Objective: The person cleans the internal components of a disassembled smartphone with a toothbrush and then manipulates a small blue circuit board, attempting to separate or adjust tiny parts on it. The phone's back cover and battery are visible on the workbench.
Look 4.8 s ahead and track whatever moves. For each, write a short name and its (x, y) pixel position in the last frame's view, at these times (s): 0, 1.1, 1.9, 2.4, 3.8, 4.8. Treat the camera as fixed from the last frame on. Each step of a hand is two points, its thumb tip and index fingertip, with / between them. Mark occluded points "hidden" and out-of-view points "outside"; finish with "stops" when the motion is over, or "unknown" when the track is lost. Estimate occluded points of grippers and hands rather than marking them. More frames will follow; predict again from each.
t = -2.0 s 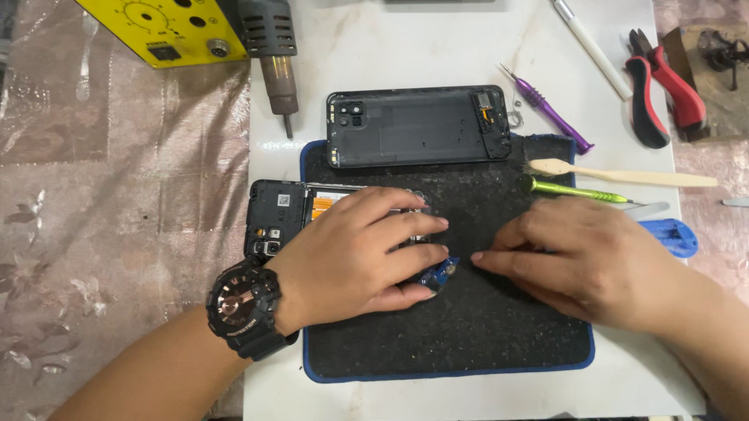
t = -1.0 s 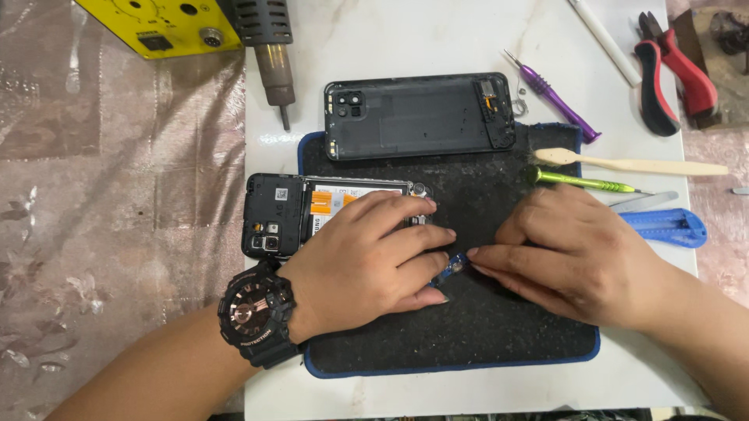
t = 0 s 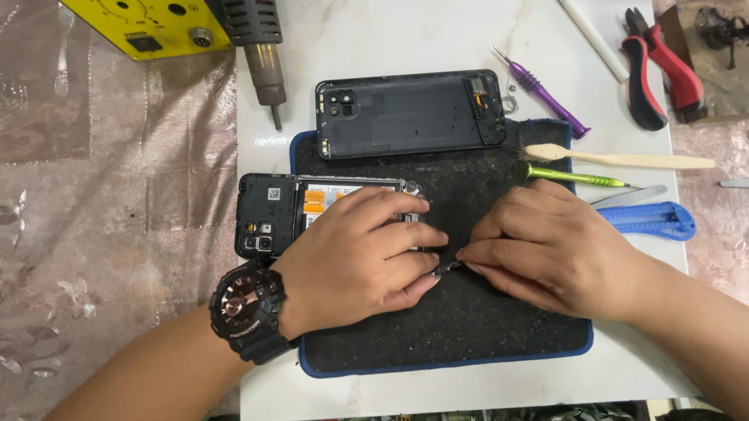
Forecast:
small blue circuit board: (445, 268) (442, 256) (440, 261) (449, 267) (439, 296) (442, 299)
left hand: (432, 284)/(428, 264) (433, 272)/(430, 262) (437, 289)/(427, 263) (427, 272)/(429, 257) (414, 283)/(408, 288) (417, 290)/(414, 292)
right hand: (481, 276)/(467, 257) (466, 266)/(465, 245) (468, 275)/(462, 247) (480, 275)/(476, 258) (460, 308)/(451, 289) (464, 319)/(455, 294)

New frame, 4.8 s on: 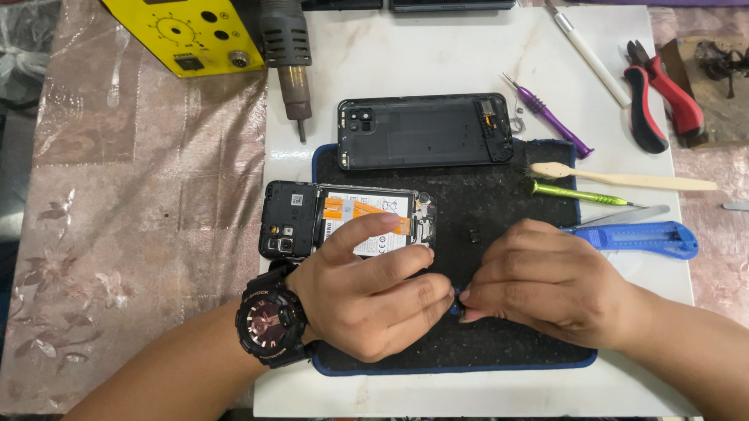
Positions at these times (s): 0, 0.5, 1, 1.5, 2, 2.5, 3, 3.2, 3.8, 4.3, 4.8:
small blue circuit board: (455, 303) (456, 311) (456, 312) (455, 313) (455, 313) (465, 316) (459, 292) (460, 278) (460, 263) (444, 242) (449, 243)
left hand: (432, 293)/(429, 295) (434, 295)/(425, 300) (435, 299)/(419, 306) (431, 296)/(417, 301) (430, 294)/(424, 296) (435, 294)/(426, 296) (435, 280)/(432, 280) (440, 273)/(429, 268) (441, 267)/(430, 257) (439, 248)/(423, 243) (431, 235)/(415, 220)
right hand: (476, 324)/(468, 298) (479, 330)/(464, 298) (469, 330)/(464, 307) (465, 328)/(467, 303) (467, 328)/(466, 308) (475, 312)/(468, 300) (487, 298)/(480, 286) (489, 285)/(487, 278) (499, 269)/(489, 264) (487, 291)/(484, 282) (503, 237)/(504, 220)

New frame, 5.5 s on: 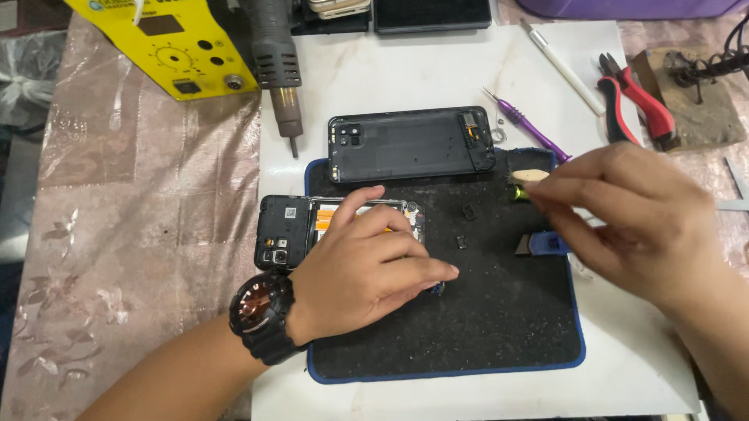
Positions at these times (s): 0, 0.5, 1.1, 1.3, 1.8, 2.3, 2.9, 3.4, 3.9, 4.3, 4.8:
small blue circuit board: (438, 287) (449, 288) (450, 286) (452, 282) (452, 281) (444, 288) (440, 294) stops
blue utility knife: (550, 243) (550, 243) (580, 251) (564, 252) (562, 232) (622, 260) (604, 255) (589, 252) (586, 254) stops
left hand: (431, 290)/(452, 279) (428, 312)/(437, 304) (427, 322)/(439, 297) (430, 320)/(444, 294) (434, 327)/(443, 294) (443, 313)/(447, 264) (413, 345)/(438, 301) (423, 355)/(445, 298) (419, 355)/(439, 301) (417, 356)/(437, 300) (418, 355)/(442, 302)
right hand: (541, 204)/(537, 190) (576, 173)/(571, 162) (558, 275)/(551, 236) (546, 275)/(539, 244) (547, 249)/(541, 230) (487, 282)/(481, 262) (483, 282)/(471, 261) (466, 277)/(458, 263) (457, 283)/(458, 264) stops

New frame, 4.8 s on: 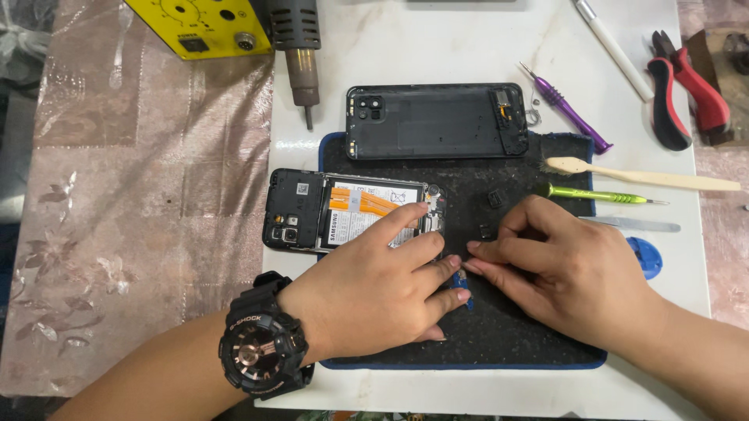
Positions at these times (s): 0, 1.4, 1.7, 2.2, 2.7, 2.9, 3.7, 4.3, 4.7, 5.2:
blue utility knife: (642, 257) (637, 258) (638, 257) (638, 253) (640, 253) (638, 246) (637, 243) (636, 238) (636, 236) (636, 249)
right hand: (482, 272)/(484, 255) (477, 275)/(490, 261) (478, 278)/(488, 267) (478, 277)/(492, 270) (478, 278)/(502, 274) (479, 277)/(505, 273) (494, 281)/(499, 274) (491, 284)/(488, 272) (495, 283)/(488, 271) (490, 286)/(483, 274)

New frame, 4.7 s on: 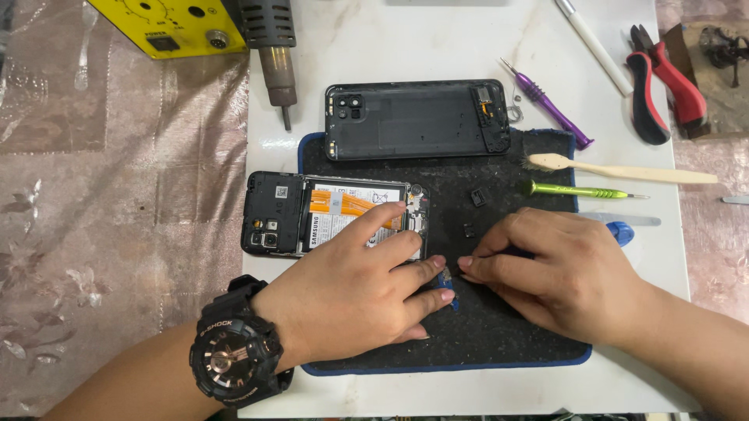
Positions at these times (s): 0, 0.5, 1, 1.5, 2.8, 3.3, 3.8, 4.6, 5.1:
blue utility knife: (619, 234) (619, 247) (616, 246) (617, 253) (622, 257) (623, 259) (618, 254) stops

